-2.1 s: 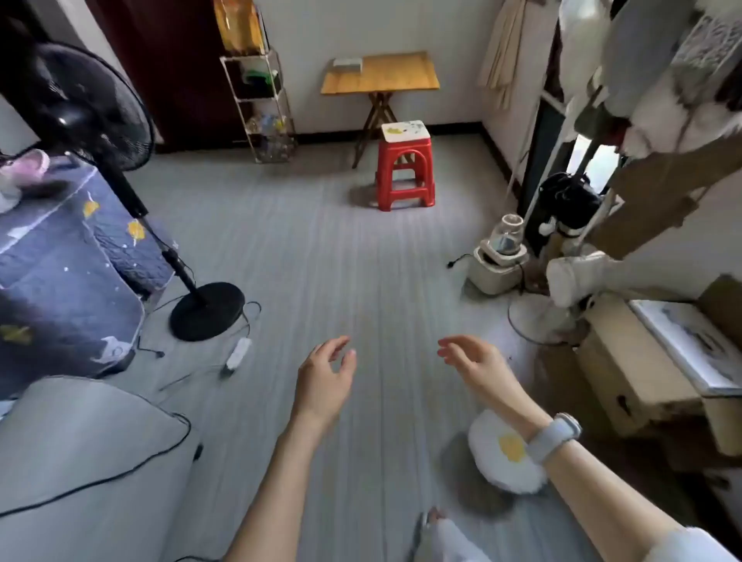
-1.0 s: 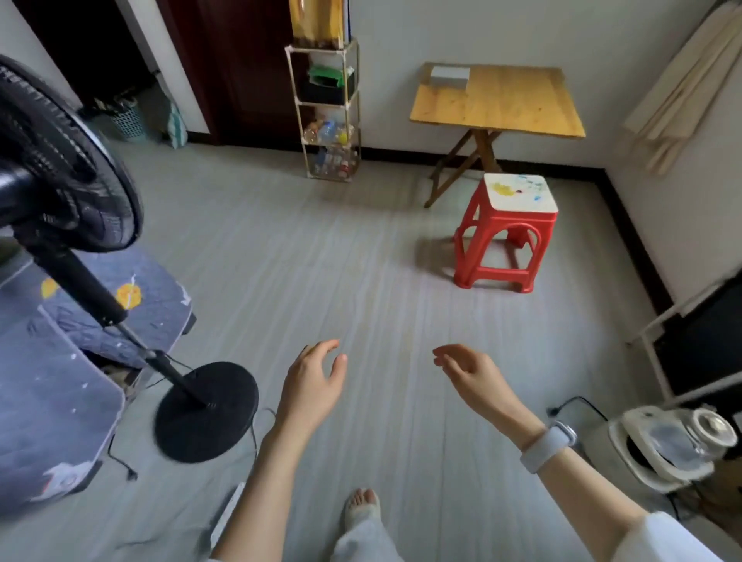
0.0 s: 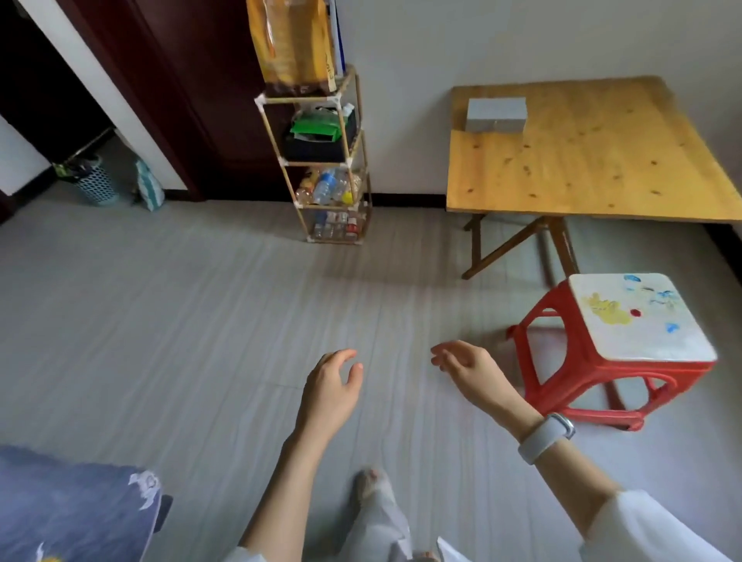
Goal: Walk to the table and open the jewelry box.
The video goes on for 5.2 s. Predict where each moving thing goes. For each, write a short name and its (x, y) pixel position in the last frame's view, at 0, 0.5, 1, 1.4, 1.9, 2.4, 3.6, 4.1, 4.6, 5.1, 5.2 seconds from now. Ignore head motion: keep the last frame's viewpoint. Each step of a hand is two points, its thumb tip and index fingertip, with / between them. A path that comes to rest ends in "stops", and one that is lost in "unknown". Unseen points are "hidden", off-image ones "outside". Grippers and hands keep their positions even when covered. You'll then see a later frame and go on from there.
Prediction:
gray jewelry box: (496, 115) (496, 115) (496, 115) (496, 115) (496, 115) (496, 115) (496, 115) (499, 113) (513, 116) (549, 127) (547, 127)
left hand: (356, 359)/(355, 346) (389, 196)/(390, 195) (511, 173)/(516, 176) (579, 163)/(582, 166) (577, 133)/(579, 136) (531, 121)/(529, 121) (554, 138)/(548, 132) (487, 116)/(463, 115) (507, 125)/(490, 125) (543, 140)/(527, 139) (539, 141)/(523, 138)
right hand: (443, 349)/(429, 349) (443, 194)/(436, 198) (552, 191)/(544, 193) (617, 188)/(606, 191) (614, 147)/(606, 153) (564, 126)/(557, 131) (595, 137)/(585, 137) (528, 122)/(526, 109) (537, 126)/(539, 109) (571, 142)/(574, 124) (565, 148)/(566, 128)

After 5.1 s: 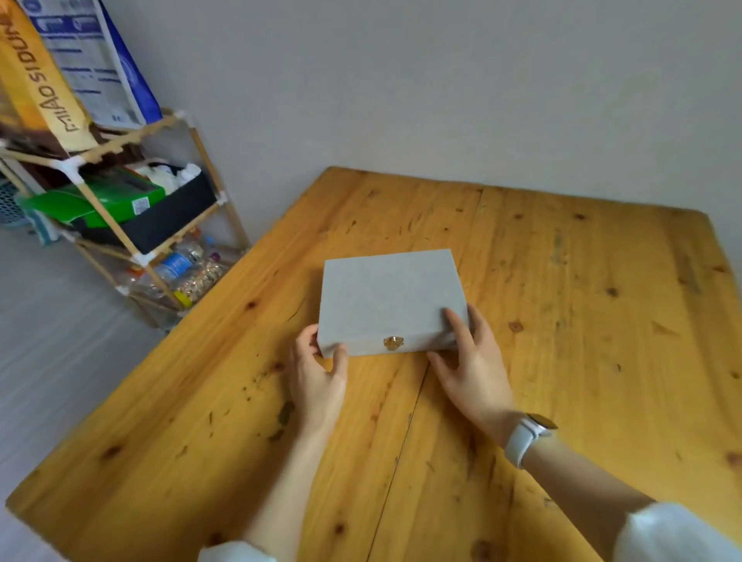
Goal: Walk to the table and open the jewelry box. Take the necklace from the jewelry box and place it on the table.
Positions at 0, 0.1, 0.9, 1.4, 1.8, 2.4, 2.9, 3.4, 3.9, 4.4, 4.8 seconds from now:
gray jewelry box: (392, 301) (391, 299) (394, 301) (394, 283) (394, 276) (395, 287) stops
thin silver chain necklace with small charm: hidden hidden hidden hidden (332, 207) (332, 207) (334, 213) (317, 175) (379, 402) (445, 543) (437, 537)
left hand: (344, 344)/(323, 325) (345, 339)/(320, 318) (342, 336)/(321, 317) (315, 231)/(305, 205) (340, 223)/(316, 190) (331, 228)/(306, 180) (315, 237)/(314, 179) (321, 215)/(306, 171) (397, 428)/(425, 390) (410, 525)/(427, 507) (381, 518)/(395, 479)
right hand: (429, 354)/(445, 310) (418, 361)/(426, 315) (449, 316)/(462, 291) (460, 211)/(470, 182) (430, 217)/(449, 173) (388, 216)/(385, 200) (348, 209)/(354, 212) (322, 114)/(321, 118) (390, 308)/(390, 316) (519, 468)/(501, 441) (476, 524)/(465, 504)

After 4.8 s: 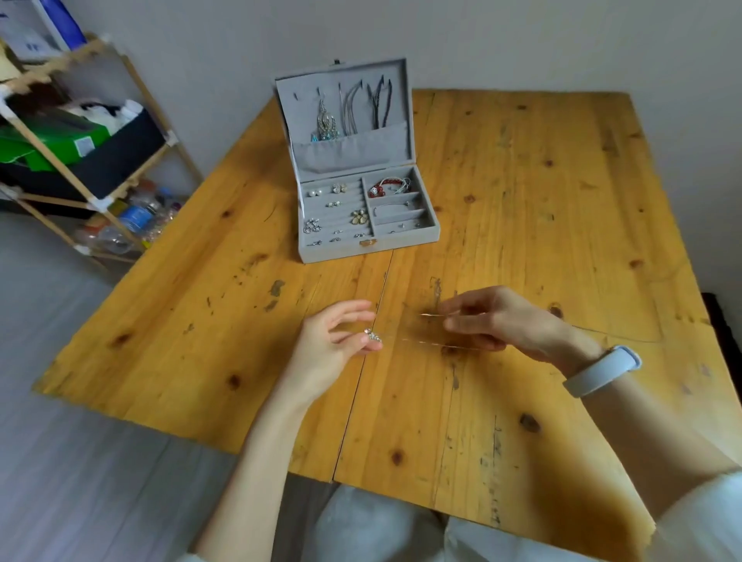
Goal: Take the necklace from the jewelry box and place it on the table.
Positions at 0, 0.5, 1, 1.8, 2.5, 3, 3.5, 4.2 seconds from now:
thin silver chain necklace with small charm: (412, 330) (410, 318) (370, 316) (305, 319) (319, 312) stops
blue feather dreamcatcher jewelry: (325, 123) (325, 123) (325, 123) (325, 123) (325, 123) (325, 123) (319, 126) (359, 171)
left hand: (368, 334)/(375, 301) (355, 345)/(368, 316) (314, 339)/(323, 334) (264, 361)/(269, 346) (290, 384)/(297, 364) (276, 163)/(279, 141) (287, 118)/(283, 62) (307, 171)/(305, 143)
right hand: (442, 324)/(433, 317) (454, 266)/(441, 269) (421, 287)/(403, 267) (341, 263)/(328, 266) (339, 290)/(325, 263) (342, 136)/(334, 132) (323, 103)/(332, 111) (363, 143)/(365, 141)

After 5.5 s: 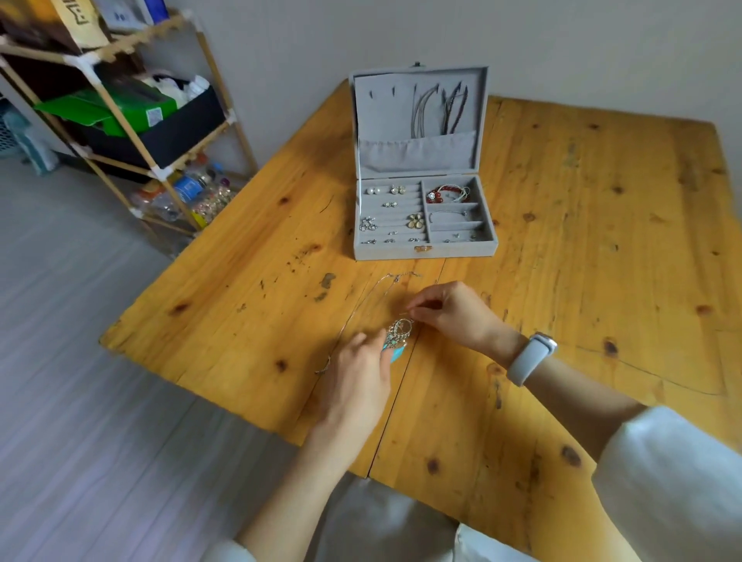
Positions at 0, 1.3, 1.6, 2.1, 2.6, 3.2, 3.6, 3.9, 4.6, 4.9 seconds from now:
blue feather dreamcatcher jewelry: (397, 340) hidden hidden hidden hidden (386, 351) stops
silver chain necklace with pale round pendant: (414, 112) (414, 112) (417, 108) (418, 105) (434, 63) (507, 292) (495, 331) (488, 328) (450, 325) (450, 329)
left hand: (387, 339)/(379, 313) (391, 102)/(386, 44) (384, 119)/(384, 68) (386, 113)/(385, 54) (400, 93)/(413, 60) (480, 311)/(490, 315) (456, 343)/(463, 349) (452, 355)/(458, 360) (432, 389)/(427, 385) (430, 390)/(422, 371)
right hand: (410, 311)/(402, 309) (428, 86)/(425, 88) (428, 90)/(430, 96) (421, 59)/(420, 67) (435, 16)/(437, 17) (532, 257)/(531, 238) (543, 304)/(538, 294) (529, 290)/(519, 274) (473, 270)/(461, 268) (483, 273)/(470, 264)

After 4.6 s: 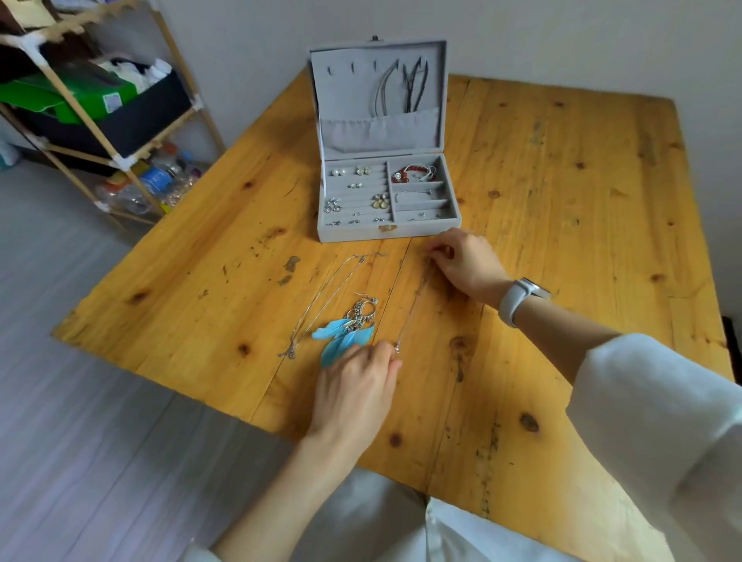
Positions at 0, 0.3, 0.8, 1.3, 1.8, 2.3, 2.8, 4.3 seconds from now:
gray jewelry box: (383, 151) (383, 151) (383, 151) (383, 151) (387, 166) (388, 164) (387, 153) (387, 153)
gray cord necklace with disc pendant: (383, 89) (383, 89) (383, 89) (383, 89) (391, 88) (402, 73) (420, 6) (457, 323)
left hand: (396, 365)/(389, 361) (392, 367)/(385, 349) (395, 387)/(397, 353) (366, 132)/(364, 109) (355, 92)/(350, 35) (356, 85)/(352, 26) (415, 62)/(404, 9) (444, 404)/(450, 381)
right hand: (437, 248)/(425, 246) (446, 250)/(434, 241) (440, 289)/(421, 259) (441, 114)/(424, 109) (407, 59)/(415, 61) (406, 16)/(409, 19) outside (486, 318)/(470, 281)

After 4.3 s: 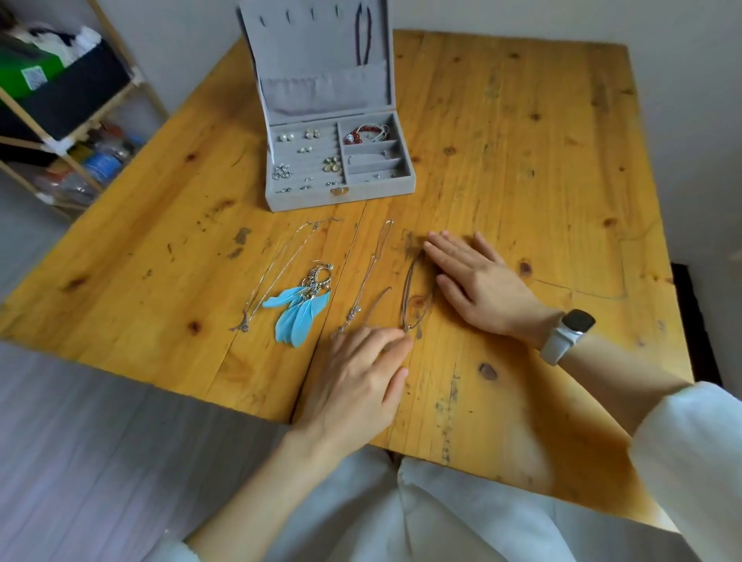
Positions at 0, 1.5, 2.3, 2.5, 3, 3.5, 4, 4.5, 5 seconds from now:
dark red cord necklace: (363, 35) (362, 35) outside (465, 9) (516, 292) (558, 308) (521, 304) (487, 283) (490, 301)
left hand: (402, 361)/(408, 339) (304, 41)/outside outside (476, 2)/outside (503, 321)/(508, 307) (543, 355)/(549, 344) (496, 341)/(499, 340) (492, 347)/(496, 317) (464, 399)/(475, 353)
right hand: (441, 273)/(426, 239) (375, 27)/(380, 34) outside outside (549, 201)/(546, 209) (573, 238)/(565, 235) (519, 227)/(517, 222) (491, 214)/(486, 210) (504, 242)/(488, 212)

